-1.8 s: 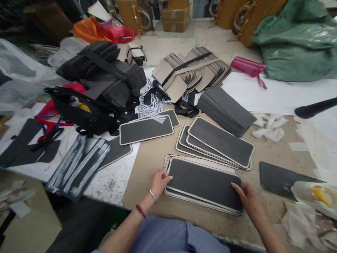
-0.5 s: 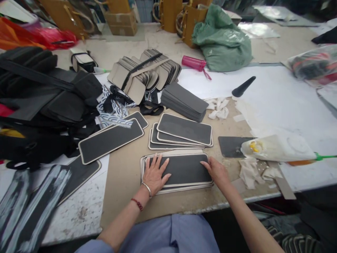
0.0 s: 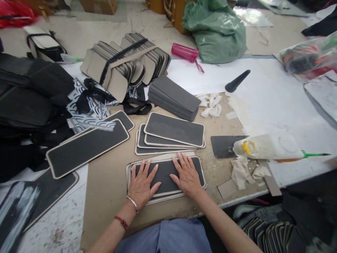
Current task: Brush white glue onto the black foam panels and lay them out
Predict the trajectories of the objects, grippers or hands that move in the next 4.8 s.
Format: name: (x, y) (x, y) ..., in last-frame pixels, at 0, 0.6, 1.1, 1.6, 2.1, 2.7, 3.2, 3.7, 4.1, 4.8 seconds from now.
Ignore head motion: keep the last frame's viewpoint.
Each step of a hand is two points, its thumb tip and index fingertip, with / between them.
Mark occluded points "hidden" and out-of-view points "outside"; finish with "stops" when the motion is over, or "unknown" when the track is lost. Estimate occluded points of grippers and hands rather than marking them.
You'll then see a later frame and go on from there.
black foam panel with beige backing: (166, 176) (167, 178) (166, 181) (160, 185) (160, 184) (158, 183) (157, 184) (158, 185) (157, 184) (175, 132)
left hand: (158, 182)/(158, 166) (128, 184)/(127, 171) (130, 189)/(130, 182) (124, 187)/(126, 190) (125, 187)/(127, 188) (124, 190)/(128, 187) (124, 190)/(128, 187) (126, 188)/(127, 185) (124, 190)/(127, 187) (142, 132)/(141, 133)
right hand: (171, 175)/(172, 158) (194, 167)/(198, 157) (195, 167)/(198, 162) unknown

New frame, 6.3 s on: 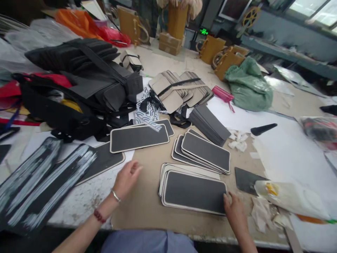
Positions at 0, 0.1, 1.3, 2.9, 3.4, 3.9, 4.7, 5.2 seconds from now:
black foam panel with beige backing: (195, 193) (193, 192) (192, 191) (208, 155) stops
glue-coated black foam panel: (53, 188) (53, 188) (53, 188) (53, 188) (53, 182) (144, 162) (179, 178) (194, 196)
left hand: (140, 168)/(138, 164) (159, 188)/(158, 186) (170, 191)/(166, 191) (121, 167)/(123, 168) (70, 180)/(76, 182) (118, 209)/(121, 208) (169, 191)/(166, 190) (140, 174)/(142, 161)
right hand: (224, 194)/(224, 193) (225, 198)/(224, 197) (228, 211)/(223, 202) unknown

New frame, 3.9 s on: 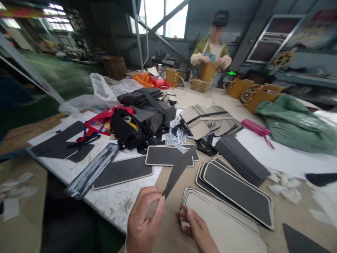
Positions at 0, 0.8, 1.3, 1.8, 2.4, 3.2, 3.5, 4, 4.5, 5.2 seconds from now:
glue-coated black foam panel: (178, 172) (207, 201) (222, 226) outside (225, 237) (226, 237) (225, 235) (221, 235) (222, 236) (217, 231)
beige backing panel: (224, 228) (224, 228) (224, 228) (224, 228) (224, 228) (224, 228) (224, 228) (224, 235) (225, 236) (218, 230)
left hand: (160, 200)/(163, 199) (197, 201)/(194, 202) (174, 182)/(172, 174) (185, 194)/(183, 195) (191, 205)/(188, 211) (190, 205)/(188, 210) (191, 205)/(189, 211) (191, 206)/(187, 211) (191, 207)/(188, 211) (182, 202)/(181, 204)
right hand: (190, 209)/(180, 208) (234, 234)/(224, 235) unknown

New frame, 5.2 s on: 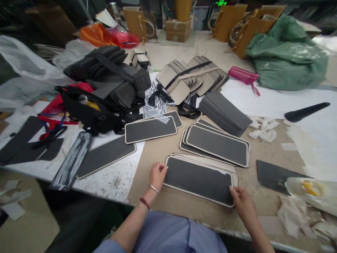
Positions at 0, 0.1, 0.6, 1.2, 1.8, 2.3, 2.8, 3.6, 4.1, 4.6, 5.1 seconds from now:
glue-coated black foam panel: (199, 181) (199, 181) (196, 180) (196, 180) (199, 181) (197, 181) (197, 180) (198, 178) (197, 177) (197, 178) (208, 168)
beige backing panel: (199, 181) (200, 181) (203, 179) (206, 180) (203, 181) (201, 182) (203, 180) (202, 175) (202, 174) (201, 175) (216, 164)
left hand: (167, 167)/(166, 169) (168, 167)/(166, 167) (170, 166)/(166, 169) (171, 167)/(166, 170) (170, 167)/(167, 172) (168, 167)/(166, 172) (169, 168)/(167, 174) (168, 165)/(166, 173) (168, 165)/(167, 171) (168, 164)/(168, 171) (174, 156)/(173, 163)
right hand: (231, 188)/(233, 191) (231, 188)/(233, 191) (232, 184)/(235, 189) (237, 178)/(235, 183) (231, 191)/(234, 200) (230, 191)/(234, 200) (231, 192)/(233, 200) (230, 187)/(232, 196) (228, 187)/(230, 194) (228, 188)/(229, 193) (245, 182)/(246, 190)

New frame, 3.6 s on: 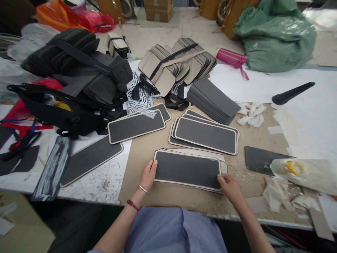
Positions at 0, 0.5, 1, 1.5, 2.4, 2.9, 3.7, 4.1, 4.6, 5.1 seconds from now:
glue-coated black foam panel: (187, 170) (186, 169) (187, 170) (196, 160) (205, 135) stops
beige backing panel: (187, 170) (186, 169) (187, 170) (196, 160) (205, 135) stops
left hand: (156, 162)/(155, 169) (156, 161)/(156, 167) (156, 160)/(157, 167) (161, 152)/(159, 159) (180, 125)/(177, 129) stops
right hand: (218, 175)/(220, 183) (217, 175)/(218, 181) (217, 176)/(218, 180) (231, 170)/(232, 177) (237, 145)/(235, 151) (242, 137)/(240, 139) (238, 145)/(236, 148) (238, 144)/(240, 151) (238, 145)/(239, 152) (233, 136)/(234, 133)

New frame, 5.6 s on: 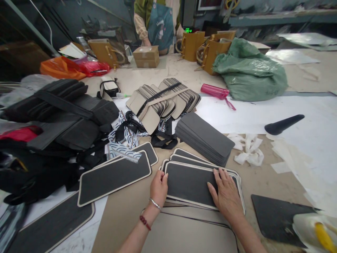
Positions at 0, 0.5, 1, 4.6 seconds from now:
glue-coated black foam panel: (11, 225) (11, 225) (11, 225) outside
right hand: (209, 185)/(214, 170) (209, 184)/(214, 170) (209, 183)/(214, 170) outside

